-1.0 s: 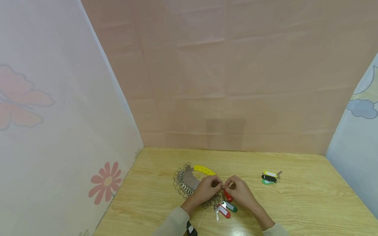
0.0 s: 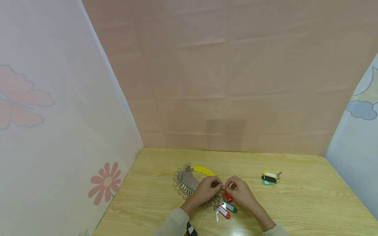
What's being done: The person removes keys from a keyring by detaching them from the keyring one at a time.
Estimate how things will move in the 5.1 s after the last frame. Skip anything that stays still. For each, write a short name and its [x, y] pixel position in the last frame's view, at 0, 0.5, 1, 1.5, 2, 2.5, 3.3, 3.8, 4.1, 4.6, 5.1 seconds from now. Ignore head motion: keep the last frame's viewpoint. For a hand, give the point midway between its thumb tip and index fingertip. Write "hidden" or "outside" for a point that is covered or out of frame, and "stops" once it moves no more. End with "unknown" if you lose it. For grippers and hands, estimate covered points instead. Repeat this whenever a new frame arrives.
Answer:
key with red tag: [228, 195] [228, 196] [228, 196] [228, 196] [228, 196] [228, 196] [228, 194] [227, 192] [226, 189] [227, 187] [228, 186]
right hand: [228, 191] [229, 191] [228, 191] [228, 192] [228, 191] [228, 191] [229, 190] [230, 189] [231, 188] [232, 186] [233, 185]

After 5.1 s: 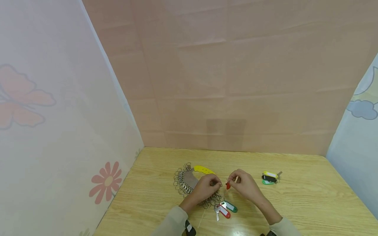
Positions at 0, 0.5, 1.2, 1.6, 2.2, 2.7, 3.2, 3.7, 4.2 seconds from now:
key with red tag: [228, 186] [230, 184] [236, 182] [240, 180] [245, 178] [248, 177] [250, 176] [253, 175] [259, 176]
right hand: [233, 184] [235, 182] [241, 180] [245, 178] [250, 176] [253, 174] [256, 172] [259, 171] [265, 172]

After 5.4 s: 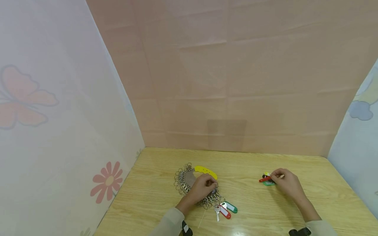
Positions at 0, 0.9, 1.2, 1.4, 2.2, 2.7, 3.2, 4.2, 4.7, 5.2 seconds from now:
left hand: [221, 187] [220, 187] [220, 187] [219, 186] [218, 186] [216, 186] [215, 187] [216, 187] [223, 193] [227, 200]
right hand: [276, 178] [278, 183] [279, 183] [279, 183] [275, 180] [268, 180] [259, 181] [243, 190] [239, 195] [235, 203]

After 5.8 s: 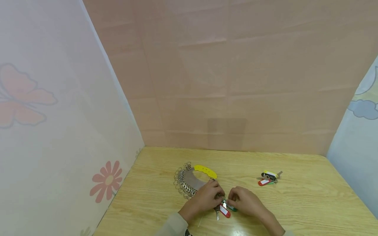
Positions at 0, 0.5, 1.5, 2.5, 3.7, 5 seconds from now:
key with dark green tag: [230, 206] [227, 201] [229, 195] [230, 195] [226, 194] [223, 198]
right hand: [232, 205] [233, 205] [234, 195] [228, 200] [228, 197] [229, 196]

